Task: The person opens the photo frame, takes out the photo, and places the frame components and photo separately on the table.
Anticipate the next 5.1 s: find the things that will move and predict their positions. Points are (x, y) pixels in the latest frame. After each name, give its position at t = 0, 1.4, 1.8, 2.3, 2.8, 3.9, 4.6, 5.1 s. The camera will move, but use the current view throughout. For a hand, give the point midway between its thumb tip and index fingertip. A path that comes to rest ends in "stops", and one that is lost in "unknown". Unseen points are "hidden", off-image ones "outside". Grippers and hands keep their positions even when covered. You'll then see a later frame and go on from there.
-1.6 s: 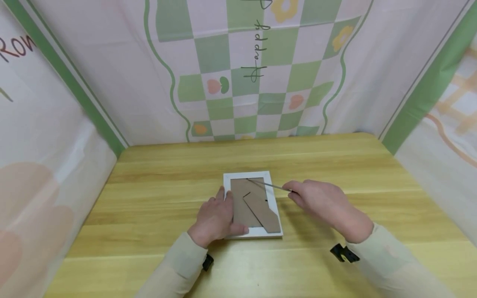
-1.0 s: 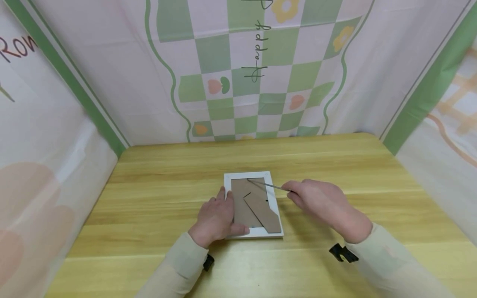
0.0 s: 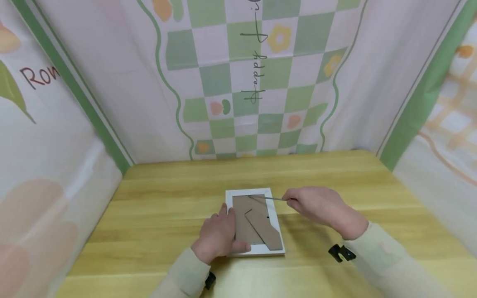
screwdriver with black handle: (282, 199) (281, 192) (282, 197) (282, 200) (283, 197) (282, 189) (282, 189) (283, 192)
right hand: (295, 202) (295, 193) (295, 198) (296, 203) (296, 200) (295, 190) (295, 188) (298, 195)

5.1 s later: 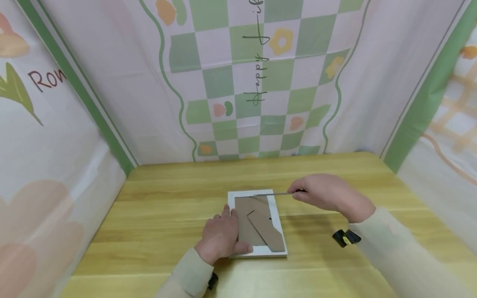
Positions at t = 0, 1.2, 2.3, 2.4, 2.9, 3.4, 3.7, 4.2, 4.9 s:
screwdriver with black handle: (285, 194) (280, 201) (279, 189) (279, 188) (278, 185) (278, 181) (278, 182) (284, 188) (282, 190)
right hand: (300, 196) (296, 204) (293, 189) (293, 189) (292, 184) (291, 179) (291, 181) (297, 190) (298, 193)

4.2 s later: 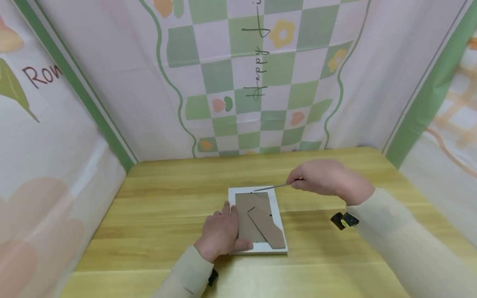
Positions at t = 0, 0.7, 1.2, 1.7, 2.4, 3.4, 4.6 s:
screwdriver with black handle: (285, 185) (282, 187) (280, 182) (277, 176) (275, 172) (274, 169) (282, 176)
right hand: (298, 187) (299, 190) (297, 181) (293, 175) (291, 169) (290, 165) (295, 178)

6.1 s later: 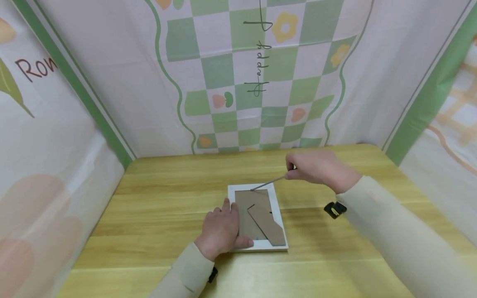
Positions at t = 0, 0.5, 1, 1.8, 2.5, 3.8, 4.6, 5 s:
screwdriver with black handle: (282, 177) (277, 170) (275, 166) (277, 169) (283, 176) (285, 182) stops
right hand: (299, 177) (294, 166) (292, 161) (294, 168) (301, 178) (303, 191) stops

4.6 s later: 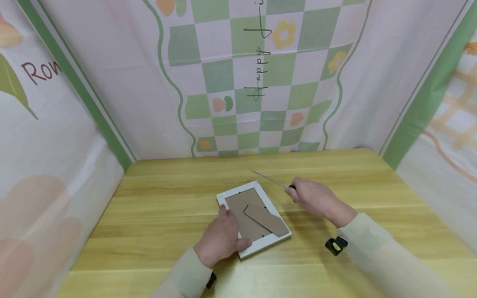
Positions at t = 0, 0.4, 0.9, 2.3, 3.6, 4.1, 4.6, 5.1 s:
left hand: (250, 228) (249, 234) (244, 227) (241, 228) (238, 236) (240, 239) (242, 221) (243, 224)

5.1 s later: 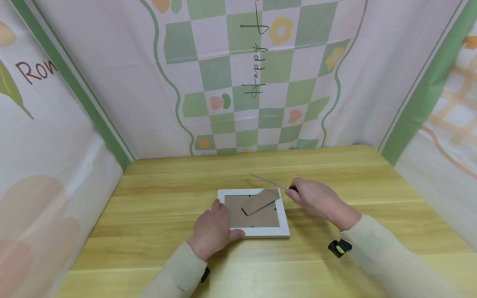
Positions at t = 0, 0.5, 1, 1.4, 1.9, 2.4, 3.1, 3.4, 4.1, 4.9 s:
screwdriver with black handle: (283, 187) (282, 191) (282, 198) (280, 199) (279, 204) (279, 209) (275, 211) (278, 204) (279, 191) (275, 205)
right hand: (300, 194) (297, 193) (297, 200) (306, 201) (301, 209) (300, 218) (300, 215) (300, 212) (293, 194) (304, 209)

